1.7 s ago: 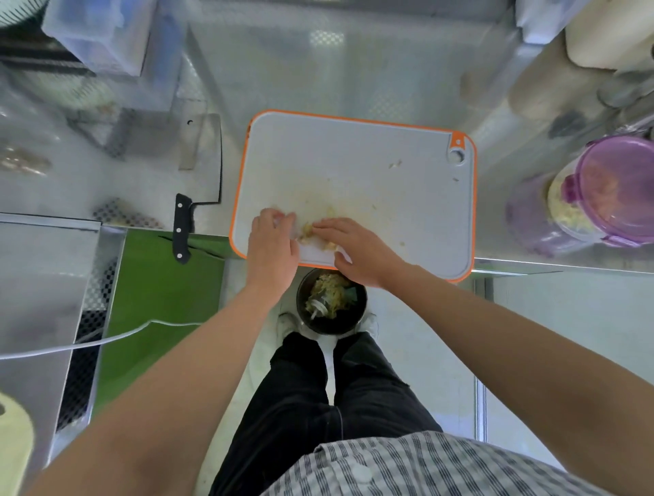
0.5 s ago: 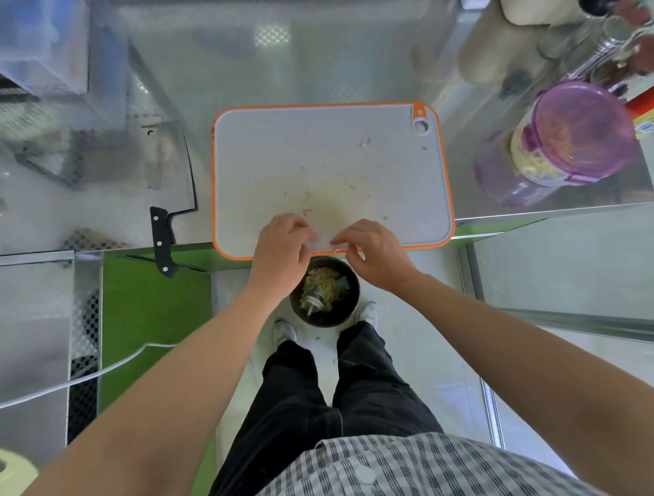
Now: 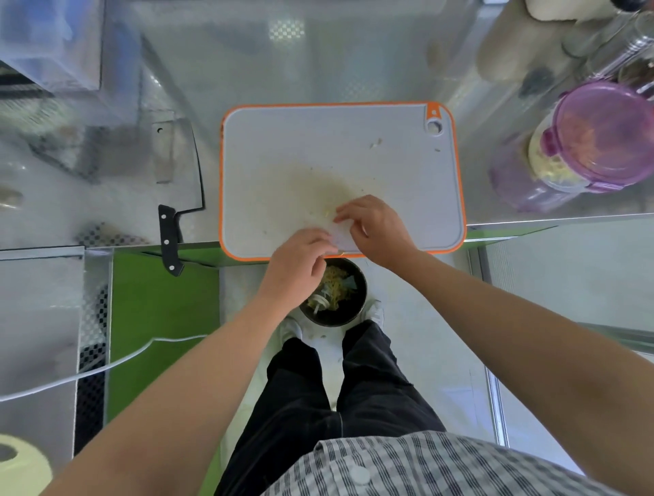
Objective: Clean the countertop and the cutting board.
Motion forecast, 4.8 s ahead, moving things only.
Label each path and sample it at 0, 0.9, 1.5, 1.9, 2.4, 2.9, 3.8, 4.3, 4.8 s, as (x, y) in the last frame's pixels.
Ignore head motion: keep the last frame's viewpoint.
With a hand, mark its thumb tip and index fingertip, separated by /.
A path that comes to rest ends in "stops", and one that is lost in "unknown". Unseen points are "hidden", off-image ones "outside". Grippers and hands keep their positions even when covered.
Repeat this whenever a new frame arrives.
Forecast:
left hand: (316, 253)/(332, 250) (281, 259)/(284, 240) (282, 259)/(286, 238) (312, 246)/(310, 211) (331, 238)/(338, 217) (319, 193)/(327, 183) (312, 210)/(314, 193) (298, 243)/(299, 216) (326, 242)/(336, 211)
right hand: (362, 224)/(340, 217) (351, 270)/(334, 263) (336, 272)/(319, 257) (360, 260)/(351, 235) (381, 242)/(368, 219) (388, 177)/(373, 157) (368, 208)/(358, 180) (365, 251)/(348, 231) (378, 240)/(359, 222)

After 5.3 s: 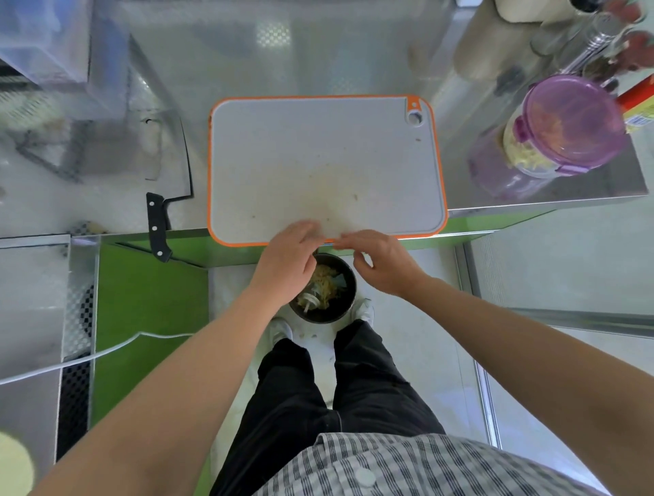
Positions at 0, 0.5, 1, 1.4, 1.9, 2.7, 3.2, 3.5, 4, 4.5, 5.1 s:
left hand: (306, 252)/(320, 237) (301, 252)/(312, 233) (300, 249)/(306, 224) (286, 264)/(296, 237) (285, 277)/(289, 249) outside outside unknown
right hand: (359, 250)/(338, 240) (356, 235)/(342, 219) (348, 248)/(327, 235) (335, 261)/(316, 249) (336, 260)/(319, 253) (28, 287)/(33, 293) outside unknown

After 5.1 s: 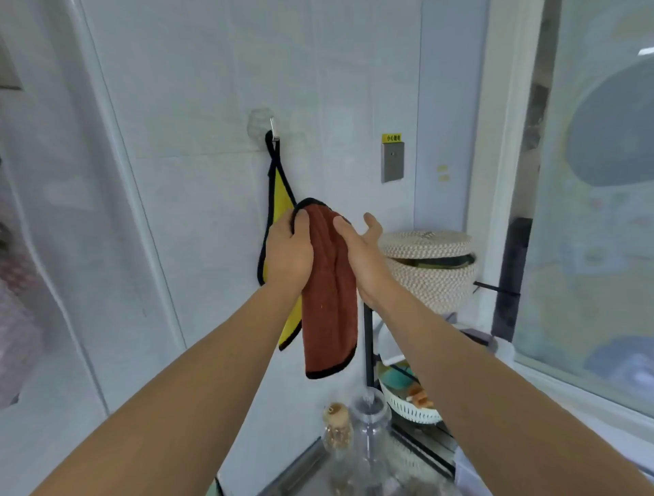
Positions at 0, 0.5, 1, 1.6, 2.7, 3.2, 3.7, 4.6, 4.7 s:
reddish-brown cloth with black trim: (329, 286) outside outside hidden hidden outside outside outside outside
left hand: (299, 209)/(318, 217) (501, 491)/outside outside unknown
right hand: (334, 220)/(360, 213) outside unknown

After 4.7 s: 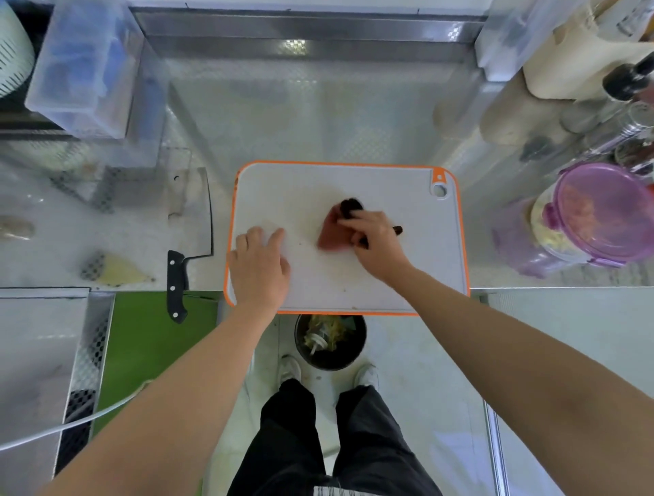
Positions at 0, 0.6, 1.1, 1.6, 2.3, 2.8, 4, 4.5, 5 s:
reddish-brown cloth with black trim: (340, 226) (348, 317) (366, 271) (350, 304) (370, 240) (326, 227) (330, 285) (356, 285) (368, 316)
left hand: (276, 258)/(277, 231) (292, 289)/(292, 258) (293, 290)/(292, 259) (293, 289)/(293, 259) (276, 279)/(282, 254) (257, 270)/(265, 253) (260, 278)/(263, 246) (264, 284)/(240, 271) (300, 304)/(298, 305)
right hand: (360, 239)/(343, 225) (371, 314)/(344, 309) (384, 296)/(370, 270) (370, 315)/(351, 303) (386, 263)/(377, 236) (341, 238)/(329, 221) (352, 284)/(326, 280) (373, 299)/(357, 285) (387, 326)/(371, 316)

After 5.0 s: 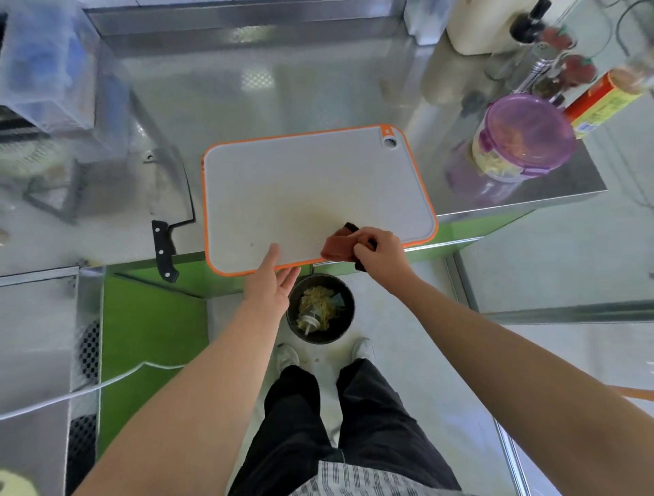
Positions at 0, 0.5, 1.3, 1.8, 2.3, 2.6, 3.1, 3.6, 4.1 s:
white cutting board with orange rim: (315, 196) (305, 245) (247, 404) (243, 410) (216, 399) (210, 392) (205, 400) (239, 393) (282, 403)
reddish-brown cloth with black trim: (344, 244) (358, 298) (343, 433) (283, 431) (281, 386) (289, 377) (289, 392) (277, 394) (317, 360)
left hand: (283, 245)/(281, 251) (289, 307)/(279, 301) (237, 468)/(232, 470) (257, 463)/(269, 464) (230, 438)/(245, 442) (225, 432)/(242, 441) (210, 427)/(225, 437) (264, 397)/(273, 390) (269, 419)/(278, 417)
right hand: (362, 249)/(347, 243) (373, 298)/(361, 297) (357, 415)/(363, 432) (303, 442)/(274, 410) (307, 394)/(275, 380) (312, 381)/(285, 372) (306, 407)/(289, 378) (303, 424)/(298, 409) (325, 380)/(305, 355)

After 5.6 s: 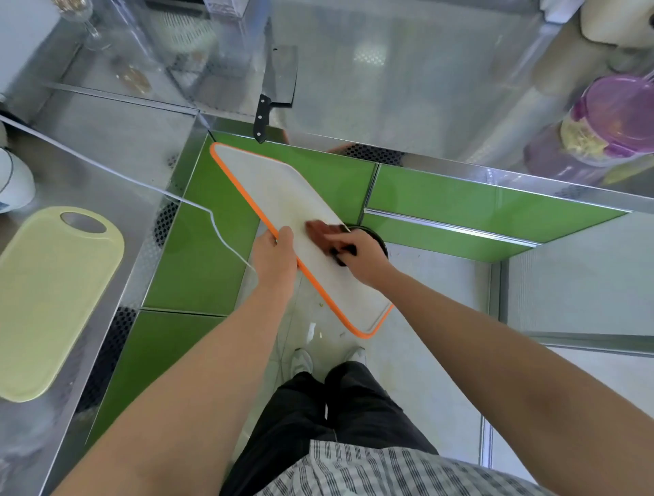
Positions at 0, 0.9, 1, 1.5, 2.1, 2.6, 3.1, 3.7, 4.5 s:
white cutting board with orange rim: (307, 235) (294, 231) (299, 234) (330, 237) (386, 154) (402, 104) (413, 33) stops
reddish-brown cloth with black trim: (327, 238) (329, 245) (354, 257) (436, 336) (444, 275) (483, 183) (478, 108) (492, 93) (390, 113)
left hand: (289, 233)/(285, 245) (281, 235)/(286, 245) (284, 235)/(291, 244) (300, 237)/(302, 259) (364, 185)/(362, 184) (373, 134)/(376, 137) (403, 58)/(407, 61) (416, 63)/(407, 77) (340, 129)/(344, 134)
right hand: (343, 255)/(325, 242) (354, 260)/(332, 245) (371, 271)/(350, 263) (417, 279)/(427, 318) (460, 245)/(433, 243) (482, 146)/(471, 162) (489, 82)/(486, 88) (499, 85)/(499, 86) (397, 125)/(384, 114)

